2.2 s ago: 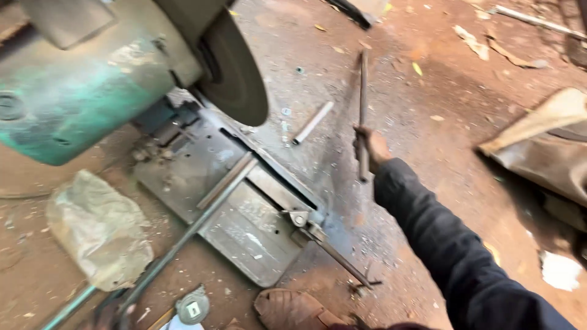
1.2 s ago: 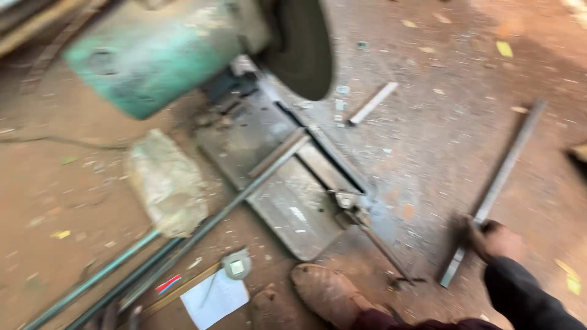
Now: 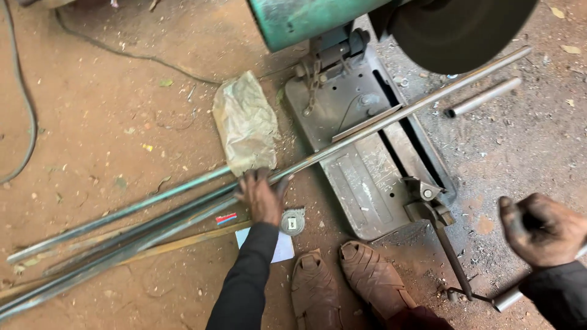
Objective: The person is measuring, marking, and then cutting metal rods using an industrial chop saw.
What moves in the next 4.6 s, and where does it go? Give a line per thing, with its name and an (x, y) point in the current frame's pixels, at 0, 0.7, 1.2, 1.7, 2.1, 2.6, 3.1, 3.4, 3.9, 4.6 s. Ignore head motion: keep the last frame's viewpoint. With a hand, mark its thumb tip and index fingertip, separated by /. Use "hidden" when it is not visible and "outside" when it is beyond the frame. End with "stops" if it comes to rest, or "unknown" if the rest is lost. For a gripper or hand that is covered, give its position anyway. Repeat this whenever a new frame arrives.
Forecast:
long steel pipe: (261, 183) (268, 171) stops
round grey tape measure: (293, 222) (304, 205) (333, 227) (216, 232) (238, 200) (234, 196) (237, 197) (240, 203) (242, 201) (250, 194)
left hand: (288, 177)/(266, 169) (308, 219)/(310, 191) (343, 228)/(347, 205) (223, 218)/(224, 207) (243, 199)/(242, 195) (239, 195)/(234, 189) (240, 195)/(234, 190) (244, 196)/(239, 188) (252, 186)/(242, 174) (253, 178)/(247, 167)
right hand: (508, 204)/(519, 230) (371, 227)/(384, 236) (348, 226)/(349, 225) outside (467, 87)/(459, 96) (467, 85)/(458, 98) (467, 87)/(457, 99) (466, 87)/(457, 99) (454, 103)/(453, 108) (380, 206)/(373, 194)

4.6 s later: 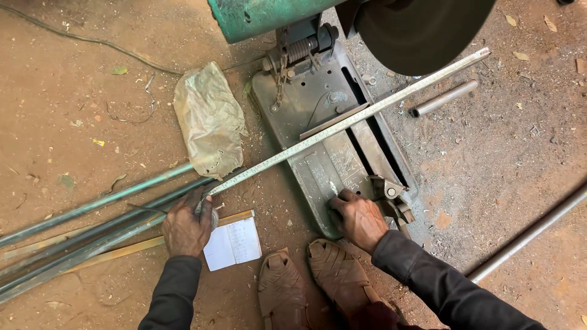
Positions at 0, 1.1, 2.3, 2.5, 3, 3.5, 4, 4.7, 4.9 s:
right hand: (341, 214)/(334, 203) (313, 247)/(308, 238) (262, 180)/(264, 176) (262, 180)/(264, 175) (262, 179)/(263, 176) (263, 178)/(265, 176) (263, 179)/(265, 176) (262, 178)/(265, 177) (275, 199)/(276, 196)

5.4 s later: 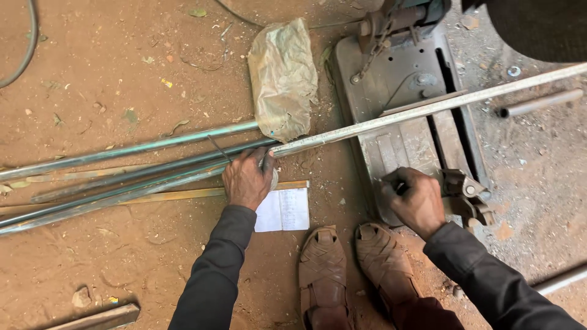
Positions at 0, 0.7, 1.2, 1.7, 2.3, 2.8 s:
long steel pipe: (289, 149) (289, 149) (289, 149) (289, 149) (289, 149) (310, 136)
round grey tape measure: (270, 176) (308, 222) (351, 245) (343, 239) (364, 195) (364, 195)
left hand: (271, 152)/(265, 148) (279, 164)/(267, 155) (312, 195)/(305, 192) (311, 200)/(305, 194) (205, 182)/(181, 163) (177, 182)/(158, 174)
right hand: (387, 187)/(385, 180) (394, 228)/(395, 216) (395, 242)/(395, 236) (390, 244)/(388, 238) (387, 247)/(382, 238) (383, 264)/(376, 256)

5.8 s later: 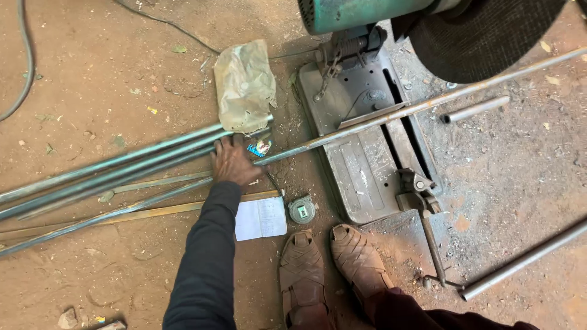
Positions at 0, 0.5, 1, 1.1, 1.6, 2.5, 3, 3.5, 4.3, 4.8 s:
long steel pipe: (289, 153) (305, 148) (303, 149) (301, 149) (302, 147) (300, 145) (296, 149) (289, 148) (289, 137) (287, 140)
green chop saw head: (427, 11) (427, 11) (452, 70) (449, 83) (453, 86) (447, 91) (440, 95) (430, 93) (413, 108) (409, 107)
left hand: (270, 168)/(241, 137) (281, 165)/(258, 163) (284, 162)/(260, 164) (284, 163)/(257, 164) (284, 161)/(259, 160) (280, 159)/(258, 157) (281, 163)/(258, 158) (277, 161)/(252, 159) (269, 155)/(247, 147) (249, 170)/(247, 165)

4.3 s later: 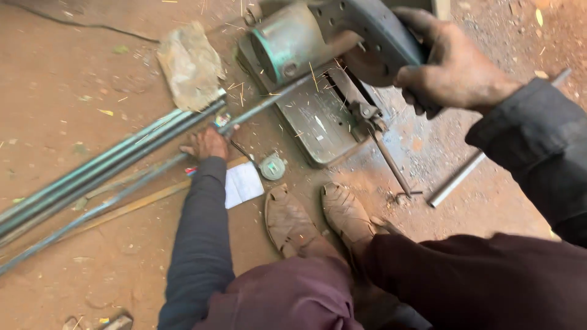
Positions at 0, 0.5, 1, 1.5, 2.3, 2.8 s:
long steel pipe: (252, 112) (252, 119) (246, 113) (243, 124) (244, 117) (240, 118)
green chop saw head: (341, 27) (339, 28) (328, 33) (328, 44) (332, 38) (329, 38)
left hand: (235, 127)/(213, 127) (222, 153)/(219, 149) (231, 131)/(211, 135) stops
right hand: (402, 79)/(396, 10) (418, 94)/(411, 24) (390, 94)/(388, 30) (395, 98)/(387, 33) (397, 103)/(393, 37) (398, 104)/(393, 39)

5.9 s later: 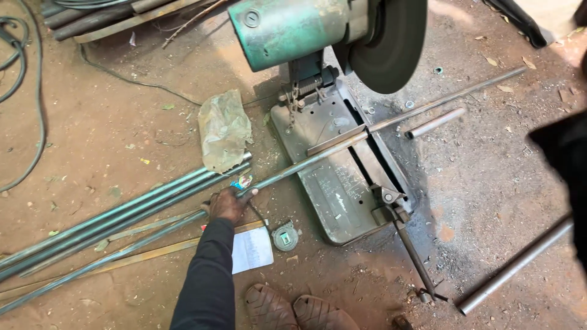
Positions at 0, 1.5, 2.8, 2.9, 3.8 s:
long steel pipe: (206, 211) (268, 181) (207, 221) (205, 220) (271, 178)
medium-length steel pipe: (449, 98) outside (555, 269) stops
left hand: (257, 191)/(240, 194) (264, 191)/(249, 185) (207, 227)/(186, 223) (198, 230)/(176, 226) (290, 174)/(267, 177)
right hand: (564, 20)/(555, 30) (564, 241)/(562, 246) (445, 242)/(451, 218) (427, 251)/(440, 222) (412, 236)/(427, 233)

